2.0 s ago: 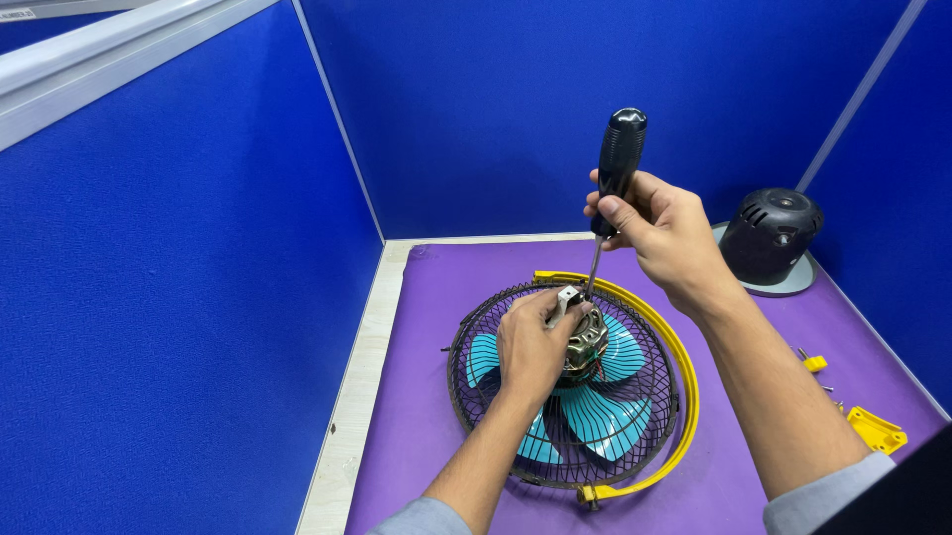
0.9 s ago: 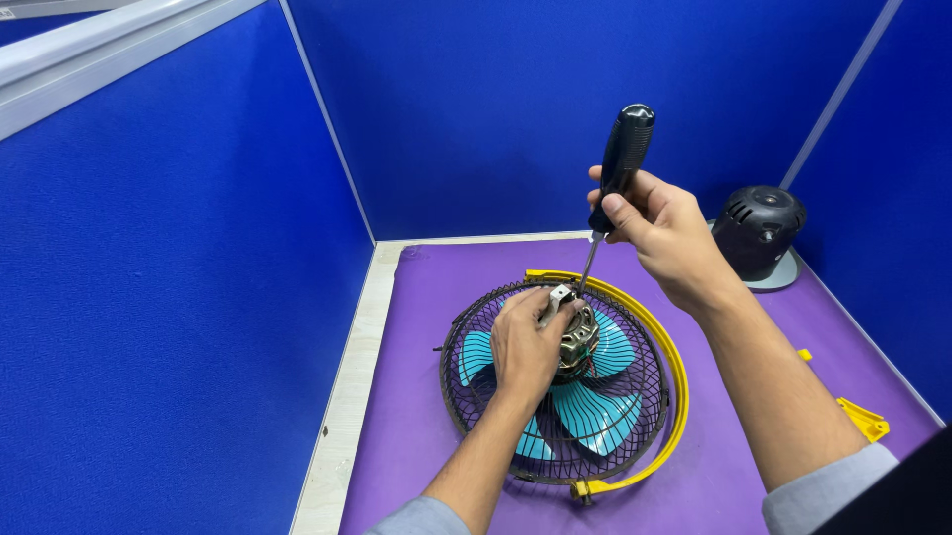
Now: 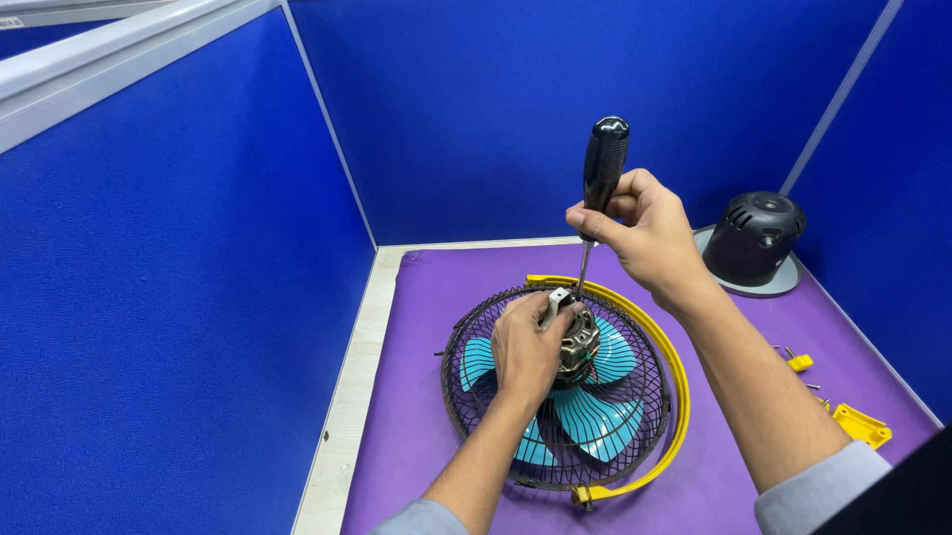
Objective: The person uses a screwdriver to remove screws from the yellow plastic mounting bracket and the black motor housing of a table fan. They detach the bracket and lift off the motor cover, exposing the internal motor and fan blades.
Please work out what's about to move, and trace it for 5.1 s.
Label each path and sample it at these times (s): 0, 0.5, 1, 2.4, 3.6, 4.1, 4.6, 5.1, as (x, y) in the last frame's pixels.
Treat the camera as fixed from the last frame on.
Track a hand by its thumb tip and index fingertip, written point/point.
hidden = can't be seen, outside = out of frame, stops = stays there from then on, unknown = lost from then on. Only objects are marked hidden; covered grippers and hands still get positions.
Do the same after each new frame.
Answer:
black-handled screwdriver: (597, 196) (609, 191) (603, 189) (467, 320) (572, 213) (548, 221) (538, 225) (541, 223)
small bent metal bracket: (555, 305) (555, 305) (555, 305) hidden (509, 312) (508, 335) stops
left hand: (579, 307)/(560, 303) (578, 306)/(558, 304) (577, 305)/(560, 296) (540, 282)/(548, 287) (523, 318)/(497, 309) (544, 345)/(527, 327) (541, 339)/(530, 329) (540, 337)/(531, 329)
right hand: (579, 213)/(594, 194) (589, 212)/(594, 190) (585, 214)/(590, 184) (489, 276)/(497, 288) (556, 230)/(541, 242) (530, 245)/(525, 248) (520, 253)/(518, 251) (522, 250)/(519, 248)

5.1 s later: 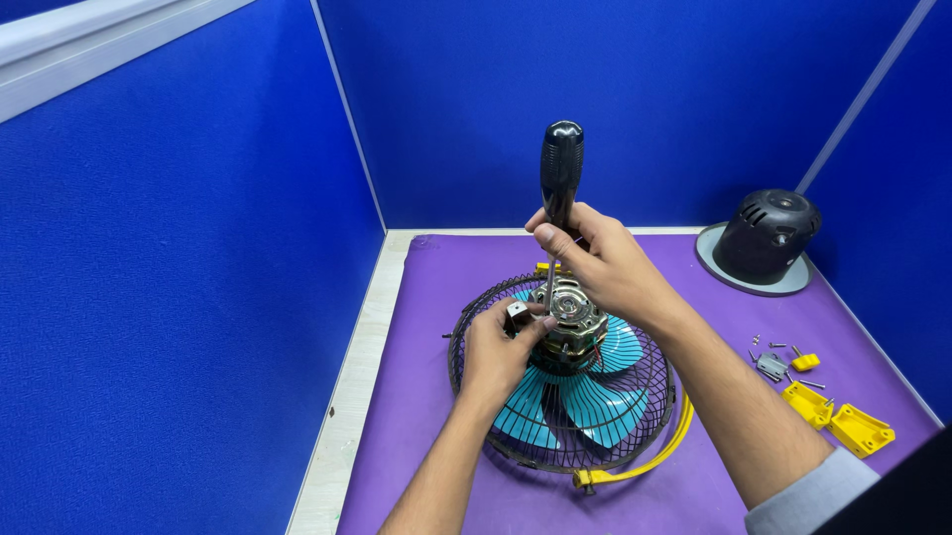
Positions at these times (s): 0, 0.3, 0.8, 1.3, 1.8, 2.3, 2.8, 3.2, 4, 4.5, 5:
black-handled screwdriver: (558, 204) (543, 206) (539, 208) (540, 208) (541, 202) (537, 201) (553, 198) (547, 199) (545, 201) (544, 191) (619, 169)
small bent metal bracket: (519, 315) (520, 313) (521, 310) (523, 310) (521, 310) (522, 312) (523, 310) (523, 310) (521, 310) (526, 305) (500, 304)
left hand: (550, 321)/(541, 313) (549, 321)/(540, 314) (552, 316)/(539, 316) (552, 316)/(539, 316) (550, 313)/(539, 313) (552, 315)/(538, 314) (551, 316)/(540, 312) (551, 314)/(540, 313) (549, 314)/(538, 313) (555, 308)/(543, 305) (532, 301)/(527, 303)
right hand: (538, 231)/(534, 230) (533, 238)/(525, 221) (523, 249)/(529, 230) (524, 246)/(536, 228) (522, 241)/(531, 215) (522, 236)/(536, 215) (538, 228)/(543, 204) (532, 234)/(539, 208) (533, 232)/(526, 193) (542, 219)/(529, 179) (618, 184)/(614, 153)

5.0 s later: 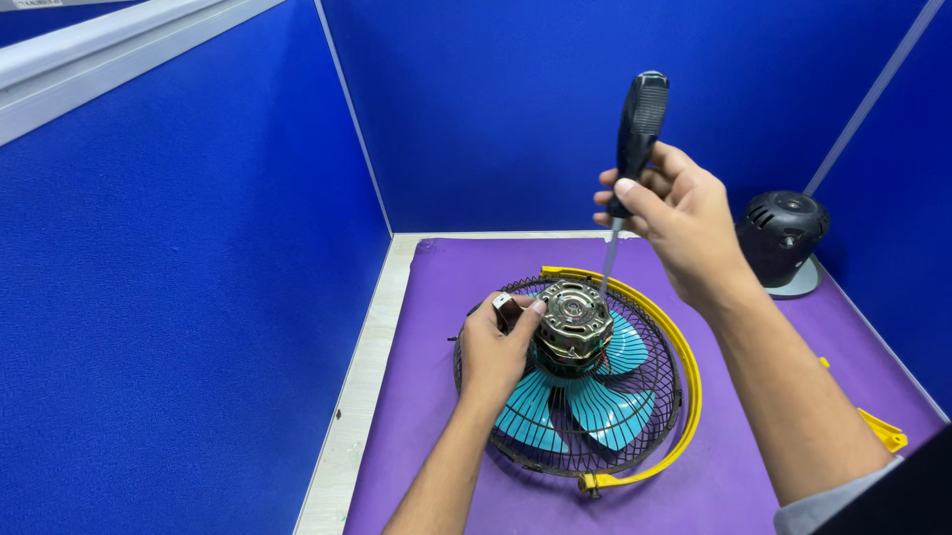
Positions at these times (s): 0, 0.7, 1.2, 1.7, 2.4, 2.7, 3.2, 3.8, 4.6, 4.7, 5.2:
black-handled screwdriver: (628, 172) (711, 396) (715, 429) stops
table fan with teal blades and yellow mounting arm: (570, 373) (570, 373) (570, 373) (570, 373) (570, 373) (570, 373) (574, 372) (563, 363) (562, 350) (558, 349) (564, 342)
small bent metal bracket: (507, 308) (633, 378) (664, 379) (696, 362) (719, 336) (723, 338) (738, 345) stops
left hand: (539, 305)/(534, 307) (673, 378)/(673, 376) (669, 361)/(693, 370) (721, 357)/(711, 353) (577, 372)/(567, 382) (565, 382)/(552, 385) (554, 392)/(544, 387) (530, 393)/(525, 384) (474, 400)/(483, 408) (474, 398)/(483, 410) (580, 428)/(587, 438)
right hand: (624, 188)/(620, 157) (704, 400)/(738, 382) (722, 374)/(725, 378) (730, 353)/(694, 360) (731, 317)/(738, 343) (734, 318)/(752, 320) (682, 350)/(692, 348) (660, 340)/(669, 322) (671, 359)/(661, 369) (668, 358)/(657, 371) (690, 386)/(692, 364)

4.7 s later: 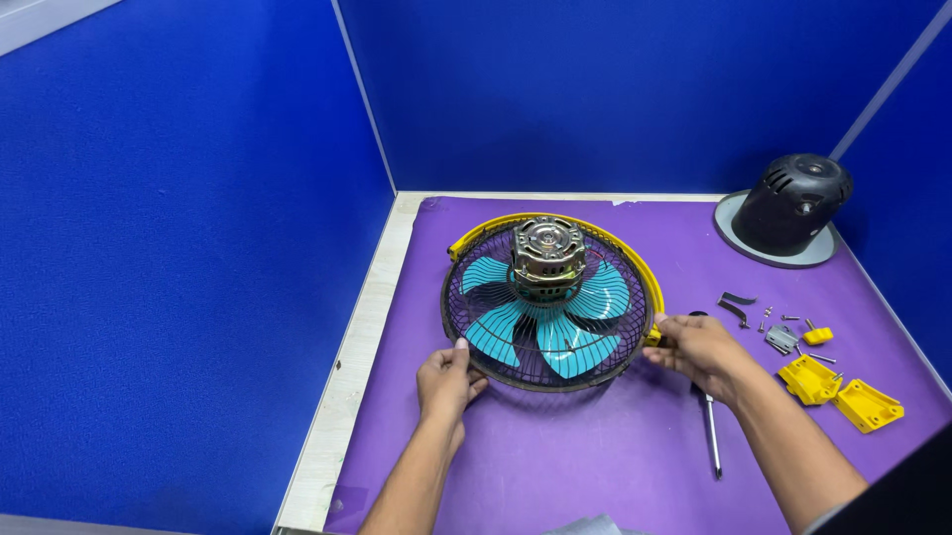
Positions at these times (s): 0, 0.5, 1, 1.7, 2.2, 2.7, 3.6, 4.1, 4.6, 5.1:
black-handled screwdriver: (704, 395) (704, 395) (721, 388) (674, 342) (575, 397) (575, 409) (602, 421) (604, 418) (606, 408) (592, 423)
table fan with teal blades and yellow mounting arm: (546, 297) (551, 290) (554, 289) (567, 287) (566, 289) stops
left hand: (462, 341)/(471, 354) (563, 376)/(569, 387) (602, 376)/(613, 399) (463, 304)/(477, 317) (476, 322)/(488, 338) (483, 329)/(491, 340) (492, 341)/(501, 347) (498, 346)/(505, 351) stops
right hand: (661, 315)/(650, 328) (680, 344)/(687, 323) (697, 354)/(737, 330) (708, 297)/(703, 319) (621, 393)/(595, 398) (599, 416)/(586, 429) (632, 421)/(628, 443) (632, 416)/(609, 436) (619, 428)/(620, 429) (611, 428)/(594, 447)

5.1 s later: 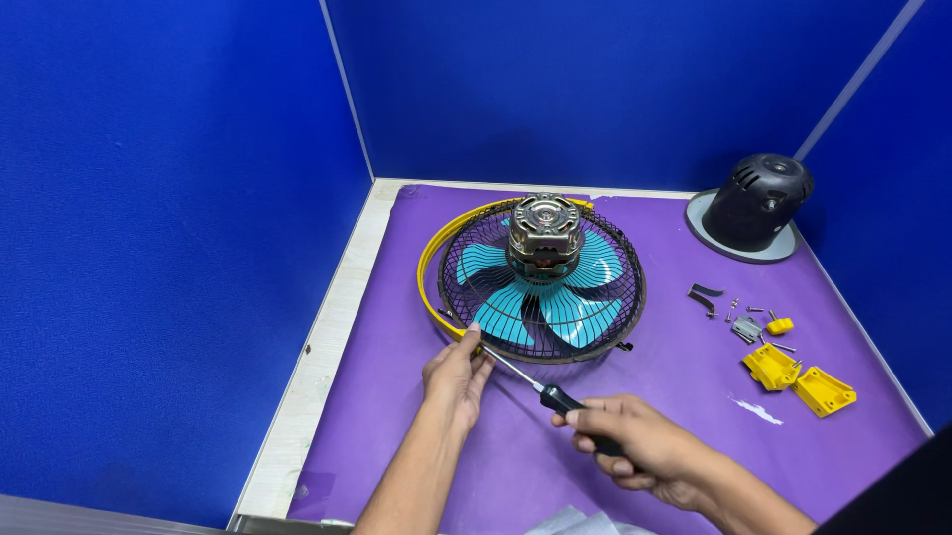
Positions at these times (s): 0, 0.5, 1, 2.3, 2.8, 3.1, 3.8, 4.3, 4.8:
right hand: (581, 405)/(564, 425) (577, 412)/(567, 433) (585, 402)/(577, 424) (564, 400)/(568, 438) (553, 412)/(563, 440) (569, 408)/(564, 446) (572, 406)/(583, 427) (574, 404)/(575, 440) (571, 407)/(574, 439)

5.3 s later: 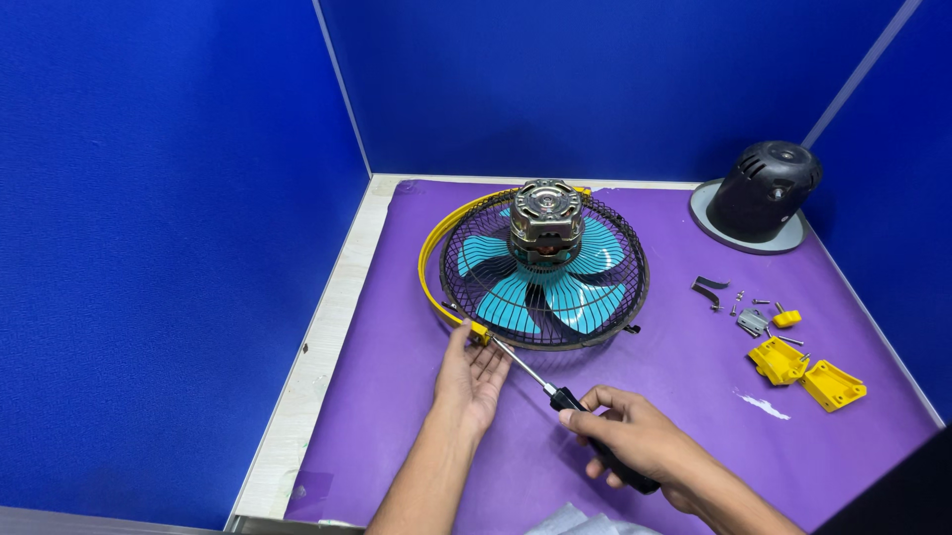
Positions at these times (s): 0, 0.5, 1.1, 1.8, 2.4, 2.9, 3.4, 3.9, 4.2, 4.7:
black-handled screwdriver: (573, 407) (576, 406) (589, 411) (600, 427) (577, 425) (572, 412) (568, 407) (571, 405) (573, 390) (575, 394)
small metal screw: hidden hidden hidden hidden (381, 347) (401, 333) stops
left hand: (467, 322)/(488, 332) (470, 326)/(487, 335) (478, 326)/(488, 334) (407, 354)/(401, 336) (394, 350)/(371, 329) (471, 317)/(482, 332) (472, 321)/(482, 334) stops
right hand: (566, 414)/(578, 431) (567, 409)/(578, 428) (585, 416)/(595, 431) (599, 433)/(610, 455) (583, 438)/(587, 455) (576, 420)/(579, 442) (579, 399)/(558, 421) (601, 384)/(574, 417) (585, 404)/(591, 401) (585, 407)/(585, 426)

